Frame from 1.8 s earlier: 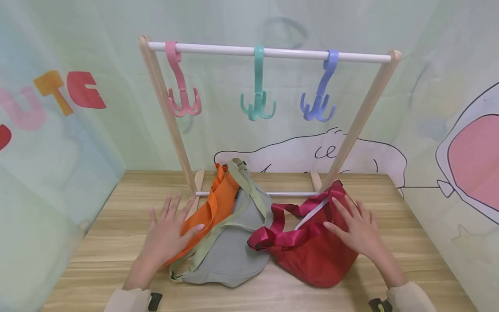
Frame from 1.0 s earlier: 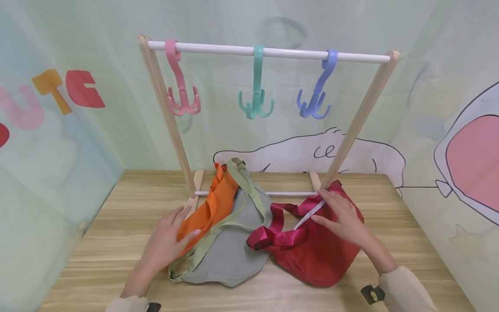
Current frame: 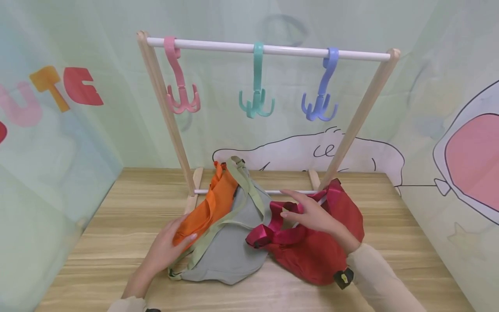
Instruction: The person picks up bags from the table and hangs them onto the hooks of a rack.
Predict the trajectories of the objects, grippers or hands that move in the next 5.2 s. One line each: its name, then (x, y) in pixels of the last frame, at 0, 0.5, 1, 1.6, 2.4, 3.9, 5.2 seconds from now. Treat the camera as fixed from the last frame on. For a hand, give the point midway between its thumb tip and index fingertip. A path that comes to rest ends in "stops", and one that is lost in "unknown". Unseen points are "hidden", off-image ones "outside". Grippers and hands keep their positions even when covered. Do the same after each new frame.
left hand: (185, 224) (185, 226) (186, 228) (186, 232) (185, 232) (184, 236) (186, 237)
right hand: (271, 201) (255, 203) (243, 206) (227, 214) (207, 220) (200, 223) (196, 220)

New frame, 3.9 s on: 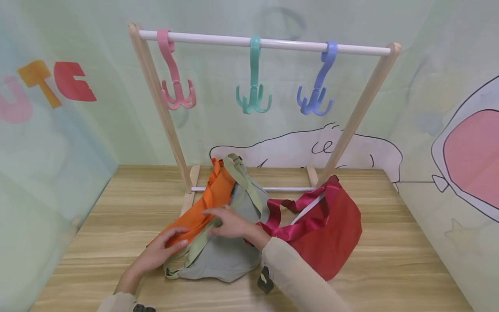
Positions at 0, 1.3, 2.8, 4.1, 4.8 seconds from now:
left hand: (181, 234) (183, 236) (185, 235) (184, 230) (178, 222)

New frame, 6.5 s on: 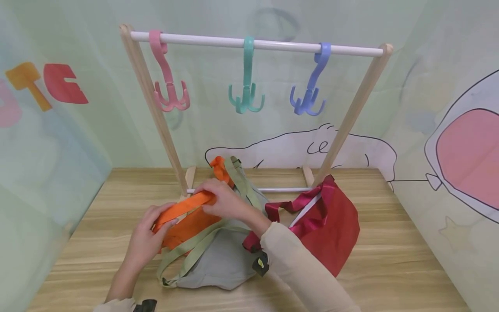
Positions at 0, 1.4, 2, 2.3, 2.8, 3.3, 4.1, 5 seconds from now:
left hand: (169, 213) (169, 215) (165, 211) (161, 209) (155, 203) (156, 201) (148, 190) (144, 195)
right hand: (191, 199) (203, 206) (214, 193) (217, 185) (209, 173) (203, 168) (201, 162) (214, 171)

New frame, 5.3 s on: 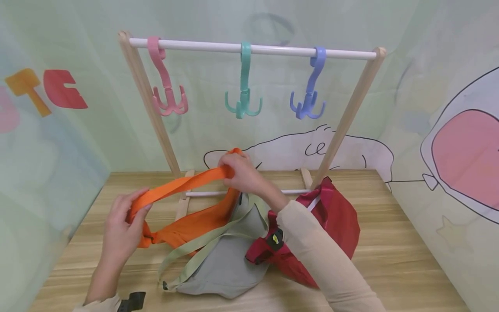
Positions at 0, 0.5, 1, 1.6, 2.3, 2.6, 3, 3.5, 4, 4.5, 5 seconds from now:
orange waist bag: (196, 223) (196, 224) (195, 225) (193, 225) (191, 225) (190, 224) (189, 221) (188, 219) (188, 218) (188, 213) (188, 212)
left hand: (142, 198) (138, 199) (134, 199) (124, 194) (120, 189) (123, 187) (126, 178) (130, 170) (135, 166) (136, 159) (136, 149)
right hand: (214, 174) (217, 175) (220, 175) (213, 166) (212, 165) (212, 162) (208, 156) (210, 152) (211, 150) (210, 144) (209, 138)

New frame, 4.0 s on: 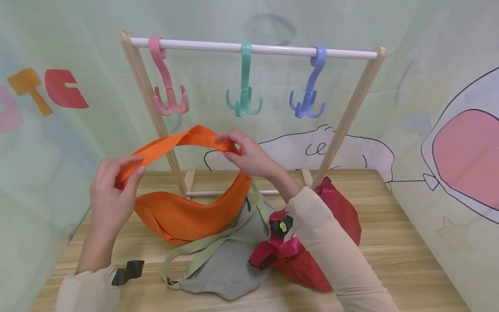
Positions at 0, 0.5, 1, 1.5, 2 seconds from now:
orange waist bag: (189, 218) (189, 213) (188, 211) (187, 205) (185, 201)
left hand: (136, 165) (137, 158) (137, 149) (134, 133) (130, 120)
right hand: (211, 149) (211, 144) (210, 138) (210, 128) (209, 119)

